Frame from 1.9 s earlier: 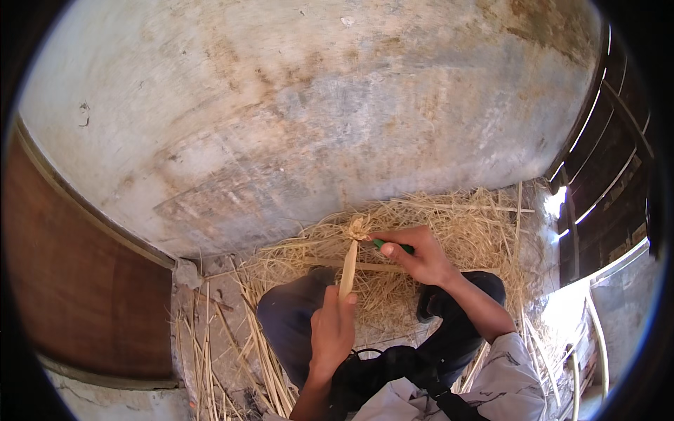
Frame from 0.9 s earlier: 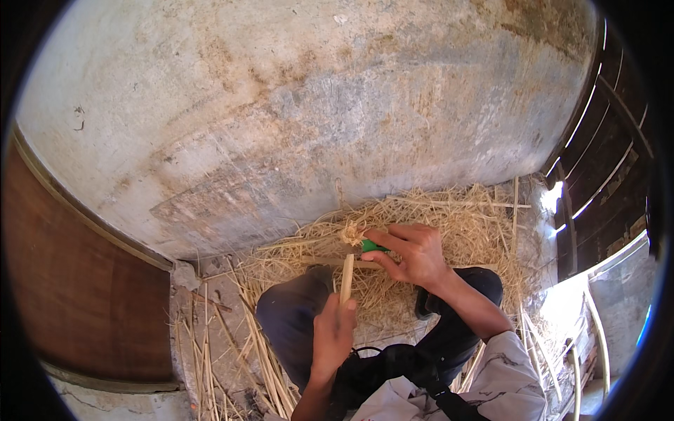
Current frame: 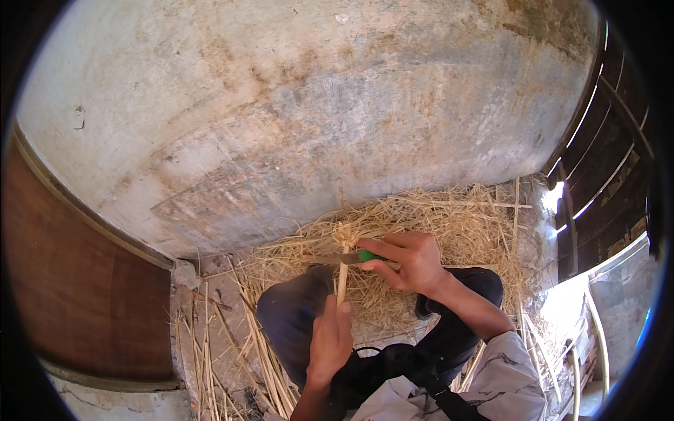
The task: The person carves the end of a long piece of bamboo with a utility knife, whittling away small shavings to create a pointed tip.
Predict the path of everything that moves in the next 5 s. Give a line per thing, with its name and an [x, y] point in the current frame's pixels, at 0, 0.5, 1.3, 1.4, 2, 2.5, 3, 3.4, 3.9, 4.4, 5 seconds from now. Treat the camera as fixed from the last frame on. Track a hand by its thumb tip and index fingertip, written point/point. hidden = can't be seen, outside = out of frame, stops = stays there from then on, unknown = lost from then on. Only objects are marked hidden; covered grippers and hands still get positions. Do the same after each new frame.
left hand: [347, 304]/[346, 311] [348, 303]/[342, 306] [342, 293]/[349, 318] [343, 293]/[349, 319] [343, 292]/[346, 319] [333, 292]/[346, 320] [336, 298]/[358, 309] [335, 298]/[354, 320] [336, 299]/[344, 327] [352, 299]/[358, 307] [349, 299]/[354, 319]
right hand: [364, 268]/[362, 244] [362, 261]/[362, 236] [370, 265]/[363, 244] [368, 265]/[363, 242] [365, 256]/[366, 230] [368, 252]/[363, 238] [369, 268]/[363, 247] [365, 270]/[367, 245] [368, 264]/[371, 235] [369, 257]/[367, 241] [365, 271]/[363, 244]

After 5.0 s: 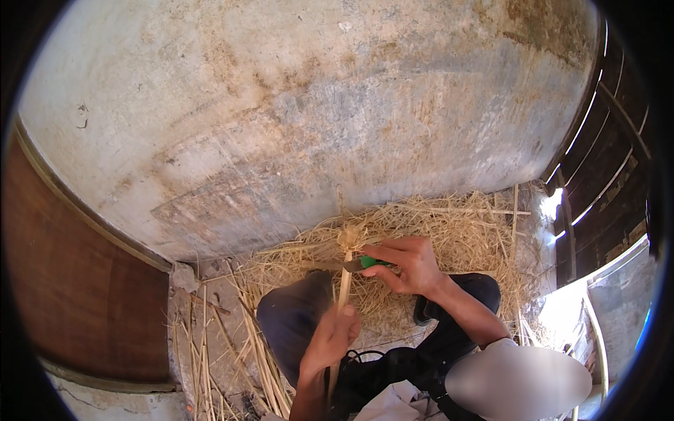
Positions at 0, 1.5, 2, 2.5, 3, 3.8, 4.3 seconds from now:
green utility knife: [373, 262] [377, 259] [373, 252] [369, 253] [368, 253] [370, 247] [376, 252]
left hand: [348, 304]/[353, 324] [343, 302]/[350, 315] [351, 304]/[348, 309] [353, 309]/[339, 314] [352, 309]/[336, 313] [341, 303]/[352, 313] [356, 305]/[358, 301]
right hand: [365, 276]/[362, 250] [371, 271]/[369, 250] [365, 267]/[367, 243] [362, 265]/[365, 240] [362, 265]/[364, 236] [373, 246]/[366, 258] [369, 265]/[369, 246]

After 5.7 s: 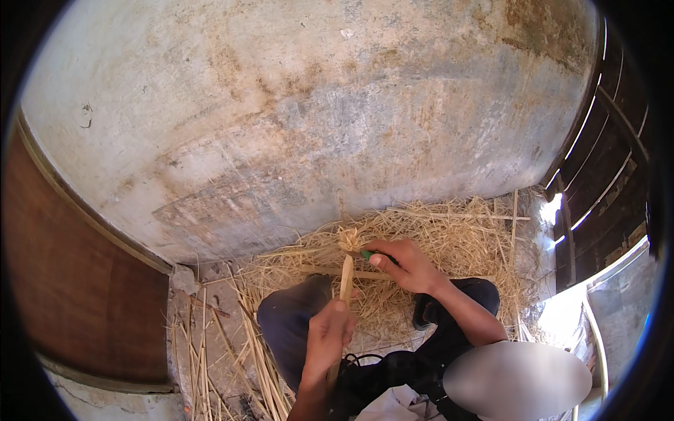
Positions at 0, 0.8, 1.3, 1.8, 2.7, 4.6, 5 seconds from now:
long bamboo strip with shaved tip: [345, 294] [343, 300] [345, 300] [344, 302] [343, 303] [348, 303] [356, 309]
green utility knife: [372, 256] [372, 266] [374, 267] [378, 257] [372, 268] [389, 262] [399, 232]
left hand: [341, 302]/[357, 295] [350, 310]/[346, 297] [352, 311]/[343, 299] [352, 314]/[346, 299] [350, 314]/[338, 300] [354, 313]/[354, 299] [365, 295]/[369, 292]
right hand: [370, 259]/[364, 250] [370, 278]/[370, 260] [369, 279]/[361, 259] [369, 267]/[368, 249] [366, 280]/[364, 256] [377, 271]/[377, 270] [388, 239]/[367, 231]

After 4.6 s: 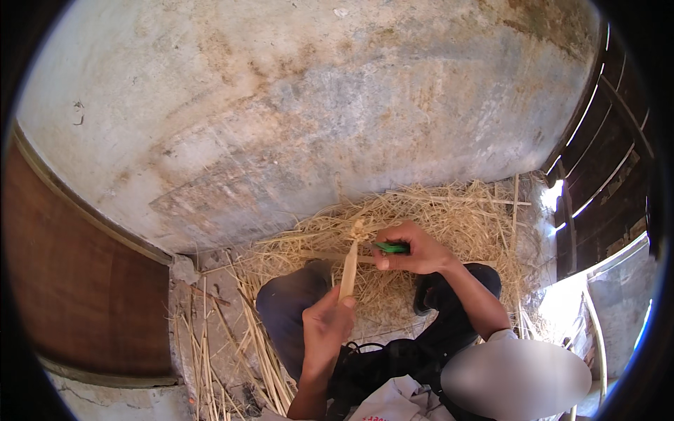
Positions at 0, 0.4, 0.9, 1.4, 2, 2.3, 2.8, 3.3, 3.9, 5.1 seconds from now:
long bamboo strip with shaved tip: [347, 289] [355, 296] [349, 303] [359, 297] [362, 304] [371, 269] [378, 275] [377, 281] [348, 279] [342, 275]
green utility knife: [389, 247] [398, 216] [398, 218] [398, 221] [394, 225] [391, 229] [387, 232] [401, 218] [381, 257] [372, 246]
left hand: [353, 300]/[353, 285] [364, 281]/[368, 278] [368, 252]/[371, 244] [378, 261]/[382, 257] [377, 262]/[383, 269] [379, 264]/[375, 272] [385, 270]/[380, 276] [389, 286]/[390, 273] [348, 282]/[360, 283] [339, 283]/[351, 294]
right hand: [376, 256]/[376, 255] [387, 223]/[365, 215] [385, 224]/[367, 218] [378, 243]/[365, 225] [379, 239]/[367, 235] [370, 235]/[378, 244] [373, 247]/[368, 245] [382, 233]/[379, 230] [376, 272]/[373, 248] [369, 251]/[368, 246]

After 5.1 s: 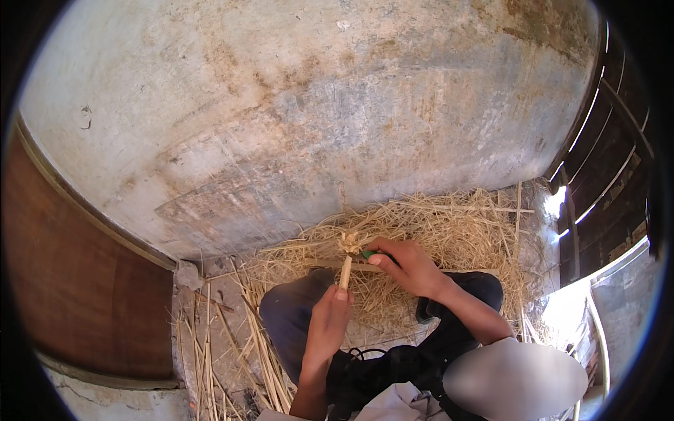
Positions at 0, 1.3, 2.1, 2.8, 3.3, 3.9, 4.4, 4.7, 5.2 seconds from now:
long bamboo strip with shaved tip: [343, 282] [343, 288] [340, 282] [341, 268] [345, 276] [344, 280] [349, 280] stops
green utility knife: [373, 255] [376, 262] [381, 249] [386, 236] [386, 248] [376, 247] [383, 242] [381, 240] [383, 252]
left hand: [341, 290]/[353, 301] [351, 291]/[345, 291] [347, 285]/[337, 286] [344, 274]/[335, 274] [355, 276]/[346, 271] [353, 282]/[344, 277] [362, 279]/[364, 275] [362, 278]/[367, 277] [353, 276]/[358, 292]
right hand: [370, 259]/[369, 254] [370, 274]/[381, 262] [367, 260]/[383, 245] [372, 240]/[383, 234] [384, 226]/[376, 253] [369, 256]/[378, 241] [373, 251]/[382, 236] [374, 250]/[376, 245] [375, 262]/[381, 245]

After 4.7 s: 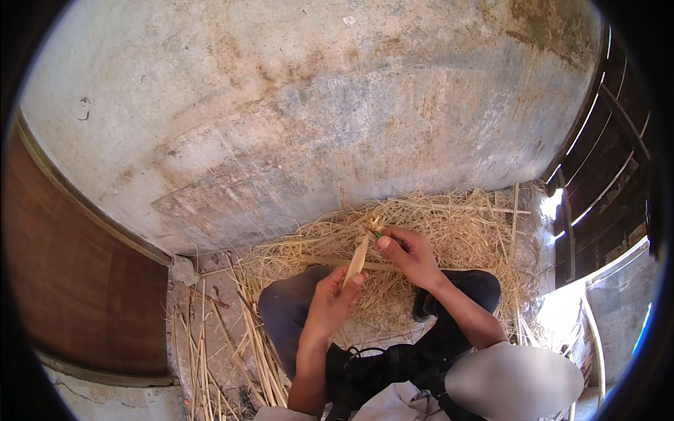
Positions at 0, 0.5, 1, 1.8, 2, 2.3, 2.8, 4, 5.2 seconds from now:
green utility knife: [382, 237] [384, 249] [384, 248] [385, 250] [387, 250] [386, 254] [387, 257] [388, 254] [376, 255]
left hand: [363, 275]/[367, 274] [354, 272]/[358, 289] [356, 281]/[356, 302] [355, 286]/[354, 309] [364, 287]/[360, 305] [364, 288]/[366, 287] [363, 291]/[364, 290] [358, 284]/[357, 306] [347, 284]/[352, 312]
right hand: [376, 247]/[377, 241] [376, 259]/[382, 242] [379, 260]/[384, 238] [378, 256]/[376, 249] [377, 258]/[382, 245] [388, 251]/[374, 262] [379, 266]/[380, 248] [382, 261]/[376, 245] [379, 248]/[362, 260]

